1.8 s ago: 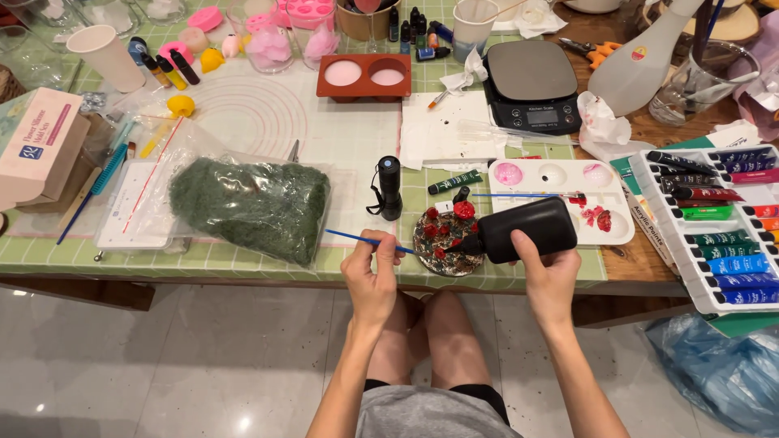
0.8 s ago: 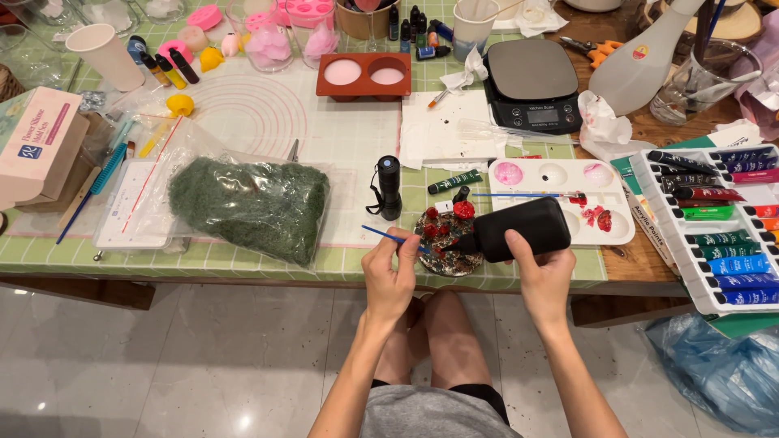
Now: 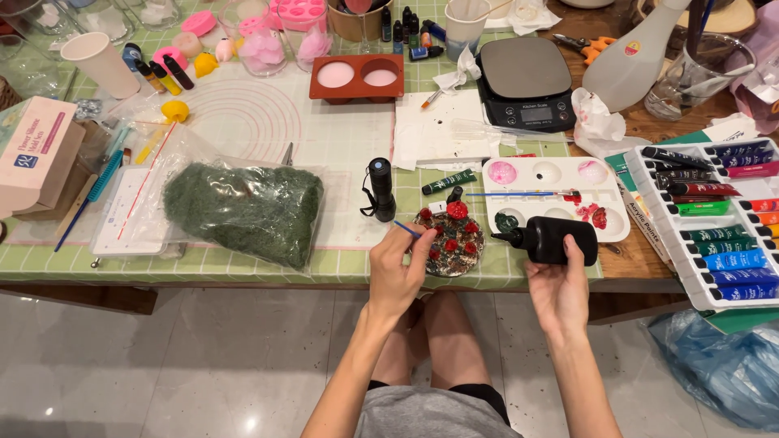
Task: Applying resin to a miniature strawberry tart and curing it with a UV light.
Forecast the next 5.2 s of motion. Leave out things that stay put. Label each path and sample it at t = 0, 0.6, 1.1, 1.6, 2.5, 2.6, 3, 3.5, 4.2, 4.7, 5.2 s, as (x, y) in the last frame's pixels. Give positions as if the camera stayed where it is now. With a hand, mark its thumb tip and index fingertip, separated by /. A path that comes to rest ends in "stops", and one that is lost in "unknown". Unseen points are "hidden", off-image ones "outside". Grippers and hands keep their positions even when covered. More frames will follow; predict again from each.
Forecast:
thin blue paintbrush: (415, 235) (396, 228) (391, 231) (411, 254) (417, 258) (417, 260) (387, 237) (386, 225) (413, 211) (448, 200) (454, 209)
black resin bottle: (556, 241) (559, 241) (560, 241) (560, 243) (559, 243) (561, 243) (560, 242) (561, 243) (561, 242) (570, 238) (579, 123)
left hand: (429, 233)/(425, 232) (401, 229)/(406, 235) (400, 233)/(403, 239) (417, 252)/(413, 256) (420, 246)/(415, 252) (419, 249)/(416, 255) (385, 226)/(390, 233) (379, 215)/(385, 223) (396, 205)/(399, 210) (409, 200)/(409, 203) (409, 204)/(409, 205)
right hand: (571, 238)/(559, 234) (574, 239)/(562, 236) (574, 240)/(562, 236) (575, 240)/(563, 237) (574, 240)/(561, 236) (575, 241)/(562, 236) (575, 240)/(562, 236) (576, 241)/(561, 237) (576, 240)/(561, 238) (595, 239)/(571, 225) (582, 136)/(567, 125)

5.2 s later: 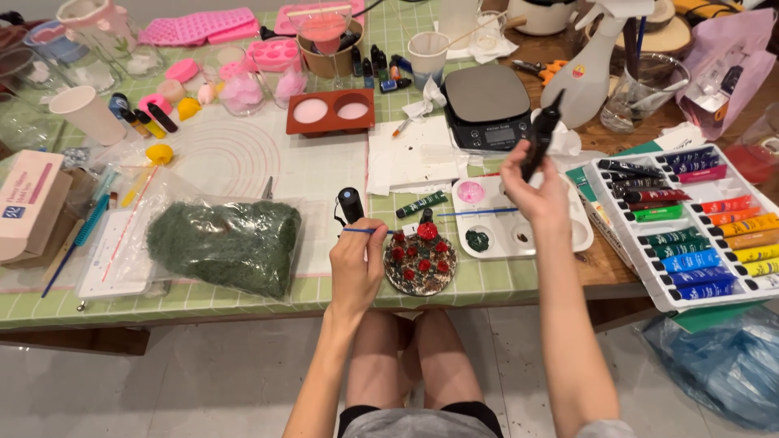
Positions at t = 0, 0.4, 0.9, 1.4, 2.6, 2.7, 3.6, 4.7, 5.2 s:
thin blue paintbrush: (368, 231) (329, 210) (410, 124) (401, 164) (406, 172) stops
black resin bottle: (539, 141) (512, 135) (511, 136) (515, 136) (533, 166) (533, 174) (530, 187) (513, 182) (521, 168)
small black bottle cap: (426, 215) (426, 215) (426, 215) (426, 215) (422, 218) (427, 192) (473, 157) (451, 143) (480, 127)
left hand: (380, 228)/(381, 228) (340, 204)/(350, 207) (419, 119)/(407, 117) (405, 170)/(401, 157) (424, 210)/(417, 203) (424, 182)/(419, 177) (472, 142)/(474, 142) (449, 160)/(466, 139) (490, 133)/(489, 125)
right hand: (543, 152)/(528, 144) (514, 144)/(509, 137) (513, 144)/(504, 138) (519, 144)/(502, 138) (548, 173)/(530, 165) (545, 185)/(528, 176) (535, 196)/(524, 185) (523, 190)/(505, 180) (560, 174)/(518, 157)

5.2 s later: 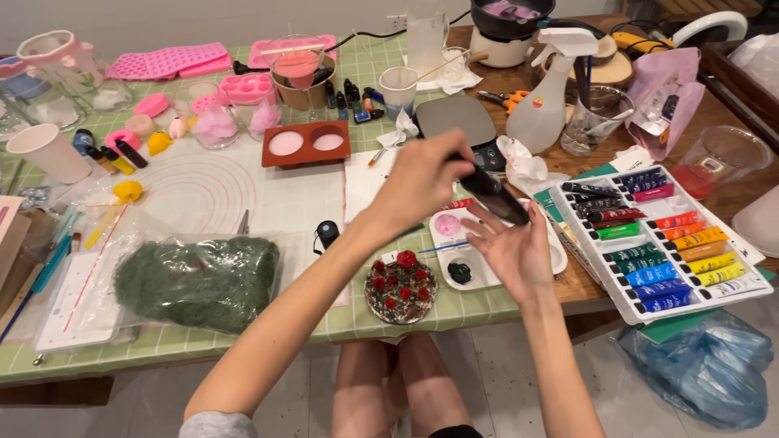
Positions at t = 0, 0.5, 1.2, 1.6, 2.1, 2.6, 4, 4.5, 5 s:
black resin bottle: (497, 197) (521, 173) (496, 173) (499, 175) (515, 165) stops
small black bottle cap: (456, 162) (502, 125) hidden hidden (533, 128) stops
black UV flashlight: (329, 236) (329, 236) (329, 236) (329, 236) (329, 236) (348, 259) (394, 250) (403, 312) (394, 285)
left hand: (466, 165)/(464, 158) (504, 133)/(502, 123) (503, 145)/(507, 132) (499, 147)/(521, 111) (339, 233)/(318, 199) (349, 239)/(331, 219) (407, 248)/(388, 213) (412, 312)/(390, 267) (406, 267)/(376, 227)
right hand: (533, 200)/(492, 185) (547, 184)/(504, 208) (461, 308)/(462, 298) (437, 323)/(446, 308) (430, 326)/(453, 307) (425, 330)/(451, 312) (425, 338)/(452, 314) (441, 398)/(462, 356) (457, 389)/(481, 362)

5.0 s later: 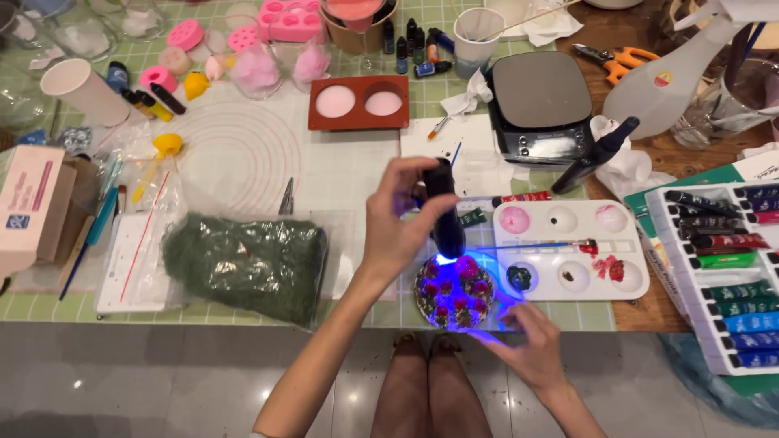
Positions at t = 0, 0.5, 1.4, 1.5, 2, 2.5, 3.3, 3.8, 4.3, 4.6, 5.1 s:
black UV flashlight: (443, 209) (427, 153) (410, 220) (410, 219) (413, 223) (417, 235) (420, 231) (425, 227) (446, 227) (462, 224) (424, 201)
left hand: (453, 200)/(434, 166) (423, 132)/(403, 107) (417, 224)/(394, 206) (418, 220)/(395, 203) (419, 225)/(401, 208) (424, 237)/(406, 221) (428, 233)/(410, 217) (432, 229)/(416, 213) (457, 232)/(443, 212) (470, 233)/(459, 210) (432, 200)/(414, 181)
right hand: (477, 333)/(500, 312) (470, 270)/(491, 259) (471, 262)/(487, 241) (467, 260)/(483, 236) (466, 261)/(482, 246) (464, 265)/(482, 255) stops

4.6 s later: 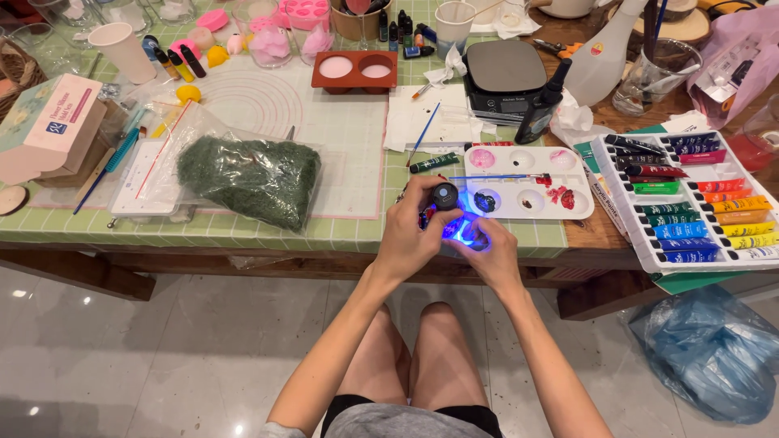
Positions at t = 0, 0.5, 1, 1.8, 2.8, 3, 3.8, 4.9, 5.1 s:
black UV flashlight: (444, 201) (402, 174) (418, 175) (401, 165) (396, 160) (403, 159) (444, 136) (415, 120) (430, 119)
left hand: (453, 210)/(441, 184) (411, 173)/(392, 150) (429, 178)/(410, 155) (412, 165)/(392, 145) (406, 157)/(387, 139) (412, 155)/(393, 138) (458, 125)/(440, 100) (425, 119)/(394, 71) (440, 129)/(412, 79)
right hand: (449, 241)/(471, 234) (449, 241)/(471, 236) (449, 241)/(470, 236) (450, 242)/(470, 237) (449, 243)/(469, 238) (450, 243)/(469, 238) (483, 197)/(482, 186) (488, 207)/(484, 210) (479, 204)/(480, 214)

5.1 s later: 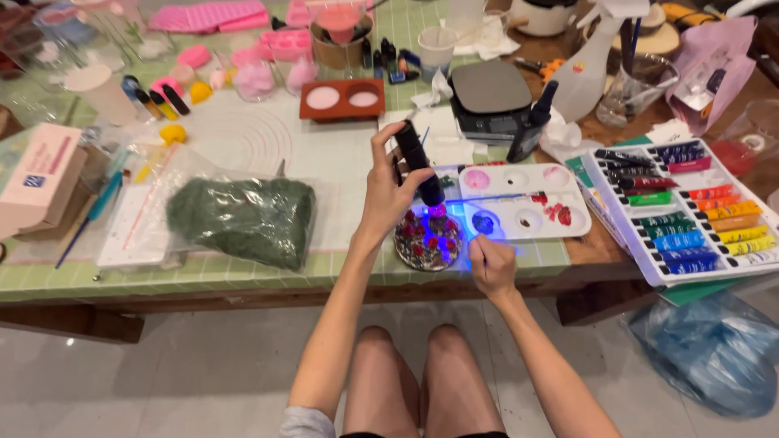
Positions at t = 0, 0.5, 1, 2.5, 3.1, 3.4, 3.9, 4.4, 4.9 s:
left hand: (430, 172)/(399, 126) (433, 174)/(404, 130) (430, 174)/(398, 128) (436, 174)/(404, 129) (434, 174)/(402, 129) (431, 175)/(399, 130) (438, 173)/(409, 127) (445, 167)/(419, 122) (431, 158)/(405, 113)
right hand: (474, 239)/(475, 248) (470, 238)/(477, 252) (490, 242)/(482, 250) (466, 214)/(466, 222) (499, 202)/(480, 200) (498, 203)/(484, 200) (569, 170)/(577, 163) (558, 149)/(571, 137) (561, 151)/(572, 152)

